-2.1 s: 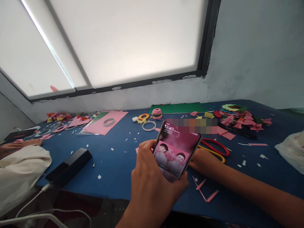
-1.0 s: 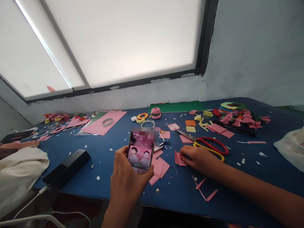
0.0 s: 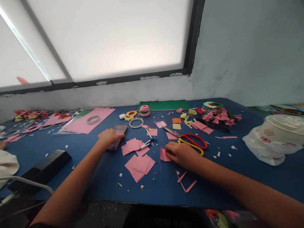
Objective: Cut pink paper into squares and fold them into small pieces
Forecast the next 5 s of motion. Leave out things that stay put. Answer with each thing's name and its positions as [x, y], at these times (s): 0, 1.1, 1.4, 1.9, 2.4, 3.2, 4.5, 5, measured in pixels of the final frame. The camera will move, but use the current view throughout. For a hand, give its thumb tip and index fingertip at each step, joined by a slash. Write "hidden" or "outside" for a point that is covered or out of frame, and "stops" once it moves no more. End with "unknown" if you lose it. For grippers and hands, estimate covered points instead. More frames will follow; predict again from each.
left hand: [124, 134]/[114, 135] [158, 153]/[160, 155] [159, 154]/[160, 156] [160, 155]/[162, 156] [162, 154]/[161, 156] [161, 154]/[161, 156] [160, 155]/[161, 157] [161, 156]/[163, 157]
right hand: [167, 152]/[168, 154] [164, 152]/[162, 153] [165, 155]/[160, 154] [164, 154]/[160, 155] [164, 155]/[161, 156] stops

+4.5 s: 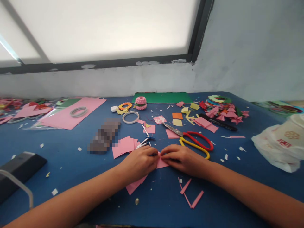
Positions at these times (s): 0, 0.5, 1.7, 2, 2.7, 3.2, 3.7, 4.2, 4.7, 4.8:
left hand: [159, 161]/[159, 162] [160, 161]/[162, 162] [157, 163]/[160, 162] [156, 164]/[159, 163] [155, 167]/[159, 166] [156, 169]/[155, 169] [156, 175]/[159, 171] [161, 171]/[158, 165] [160, 161]/[156, 164] [160, 161]/[155, 164]
right hand: [166, 161]/[160, 162] [165, 161]/[161, 163] [165, 162]/[161, 164] [165, 162]/[161, 163] [167, 160]/[161, 157] [166, 163]/[170, 164] [163, 161]/[160, 154] [165, 170]/[160, 156] [165, 159]/[170, 162] [165, 159]/[170, 161]

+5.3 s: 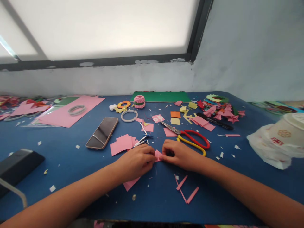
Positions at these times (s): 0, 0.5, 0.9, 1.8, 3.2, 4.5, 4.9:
left hand: [154, 161]/[157, 164] [151, 167]/[157, 166] [152, 171]/[158, 166] [154, 164]/[158, 164] [153, 172]/[152, 168] [156, 159]/[152, 160] [155, 158]/[152, 153]
right hand: [162, 157]/[166, 158] [161, 157]/[166, 158] [162, 157]/[166, 159] [166, 163]/[162, 163] [169, 163]/[173, 167] [160, 157]/[164, 159] [158, 156]/[165, 158]

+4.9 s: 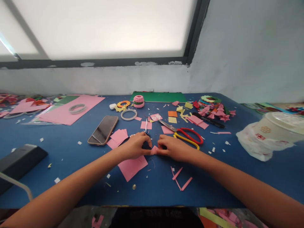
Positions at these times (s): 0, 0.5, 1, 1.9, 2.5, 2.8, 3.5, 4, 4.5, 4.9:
folded pink paper square: [154, 151] [155, 151] [156, 151] [154, 148] [155, 143] [156, 148] [156, 156] stops
left hand: [153, 152]/[151, 148] [151, 154]/[156, 152] [149, 158]/[154, 160] [156, 153]/[154, 147] [157, 146]/[154, 144] [155, 149]/[155, 150] [151, 156]/[153, 158] [152, 158]/[152, 155] [149, 153]/[154, 155] [150, 157]/[152, 158]
right hand: [156, 151]/[163, 152] [162, 151]/[157, 152] [159, 154]/[158, 154] [159, 147]/[159, 148] [157, 144]/[156, 143] [158, 150]/[157, 151] [162, 154]/[161, 158] [163, 152]/[160, 153] [161, 155]/[158, 154] [161, 155]/[159, 157]

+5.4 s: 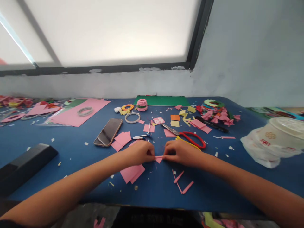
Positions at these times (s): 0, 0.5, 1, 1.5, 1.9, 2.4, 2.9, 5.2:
folded pink paper square: [159, 159] [159, 159] [160, 139] [161, 144] [161, 157] [167, 168] [167, 138] [169, 132]
left hand: [154, 159]/[151, 161] [157, 162]/[156, 160] [162, 139]/[159, 141] [163, 146]/[162, 149] [163, 161]/[164, 156] [170, 171]/[170, 159] [170, 142]/[165, 139] unknown
right hand: [165, 159]/[165, 160] [161, 160]/[161, 158] [163, 141]/[163, 140] [164, 147]/[164, 146] [162, 157]/[164, 157] [166, 165]/[171, 156] [170, 142]/[168, 146] [172, 133]/[174, 140]

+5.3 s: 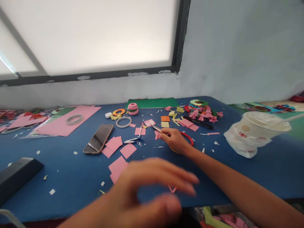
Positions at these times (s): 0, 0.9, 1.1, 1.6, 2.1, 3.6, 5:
folded pink paper square: [157, 134] [153, 139] [151, 161] [149, 160] [151, 136] [150, 141] [150, 146]
small yellow paper piece: [145, 126] [149, 124] [144, 131] [141, 133] [145, 139] [151, 144] [153, 147]
right hand: [161, 135]/[163, 141] [161, 129]/[158, 128] [156, 138]/[155, 138] [150, 163]/[149, 162] [152, 140]/[154, 136] [151, 145]/[155, 143] [155, 151]/[149, 147]

